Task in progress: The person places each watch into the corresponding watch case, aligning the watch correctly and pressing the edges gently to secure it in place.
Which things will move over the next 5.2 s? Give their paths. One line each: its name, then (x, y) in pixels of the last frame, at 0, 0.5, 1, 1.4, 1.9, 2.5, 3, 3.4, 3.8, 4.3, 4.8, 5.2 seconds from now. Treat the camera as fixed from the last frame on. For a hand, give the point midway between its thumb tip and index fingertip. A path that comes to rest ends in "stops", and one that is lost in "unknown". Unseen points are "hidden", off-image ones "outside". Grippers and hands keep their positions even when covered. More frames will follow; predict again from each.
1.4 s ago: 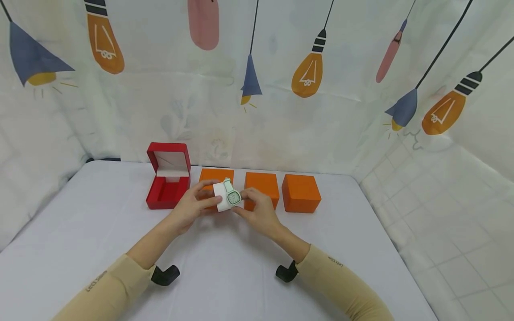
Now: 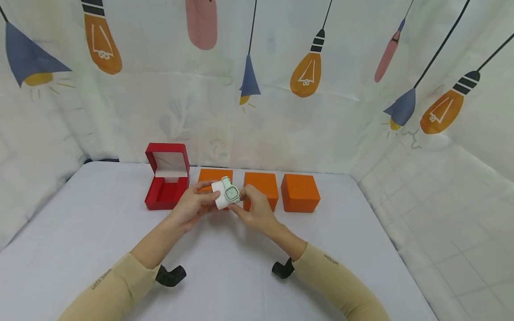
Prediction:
pale green watch on white cushion: (226, 193) (229, 192) (230, 188) (230, 187) (230, 188) (233, 186) (234, 183) (234, 182) (234, 182) (234, 180) (234, 177) (233, 176)
left hand: (207, 186) (208, 186) (208, 183) (209, 182) (210, 183) (211, 181) (211, 178) (213, 177) (212, 178) (213, 177) stops
right hand: (224, 205) (226, 206) (227, 199) (227, 198) (229, 199) (232, 195) (231, 193) (232, 191) (232, 192) (234, 187) (234, 183) (233, 182)

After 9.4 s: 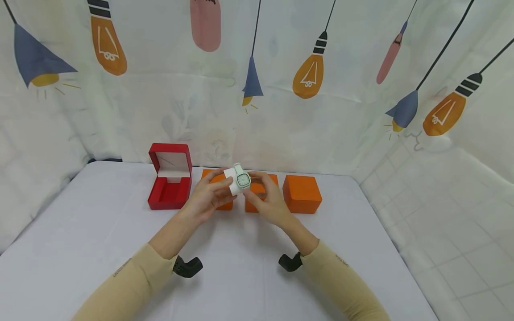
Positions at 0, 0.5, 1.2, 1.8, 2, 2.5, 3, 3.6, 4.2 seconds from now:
pale green watch on white cushion: (239, 179) (239, 187) (241, 192) stops
left hand: (219, 173) (221, 178) (223, 184) (221, 188) stops
right hand: (236, 184) (239, 187) (240, 192) (239, 194) (238, 195) (238, 196) (237, 196) (237, 195) (234, 201)

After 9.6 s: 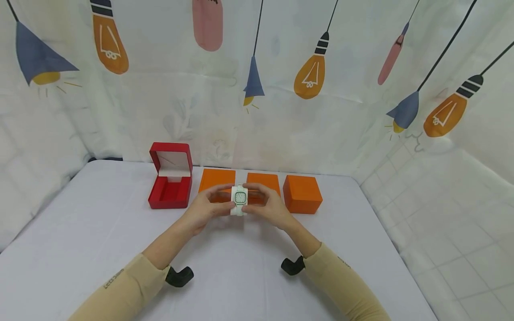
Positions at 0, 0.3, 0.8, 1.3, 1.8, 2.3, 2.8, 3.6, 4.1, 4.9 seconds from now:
pale green watch on white cushion: (239, 200) (237, 199) (234, 199) (225, 197) (213, 192) (192, 185) (175, 183) (171, 185) stops
left hand: (224, 196) (222, 195) (218, 195) (209, 192) (195, 187) (174, 179) (157, 177) (153, 177) (155, 179) (157, 183)
right hand: (234, 198) (235, 199) (238, 201) (242, 205) (244, 206) (241, 204) (234, 202) (228, 203) (225, 202) (216, 199)

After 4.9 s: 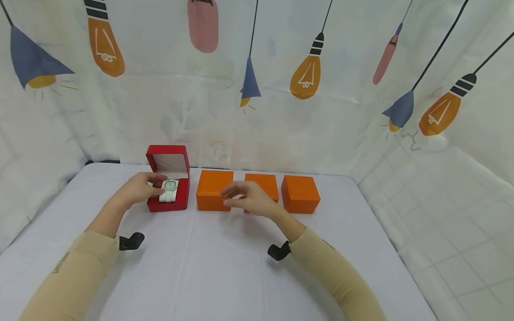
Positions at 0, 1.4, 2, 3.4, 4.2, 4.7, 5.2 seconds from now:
left hand: (154, 185) (133, 144) (141, 139) (149, 144) (148, 149) (147, 151) (146, 153)
right hand: (213, 200) (185, 169) (168, 156) (161, 160) (166, 158) (168, 156) (170, 155)

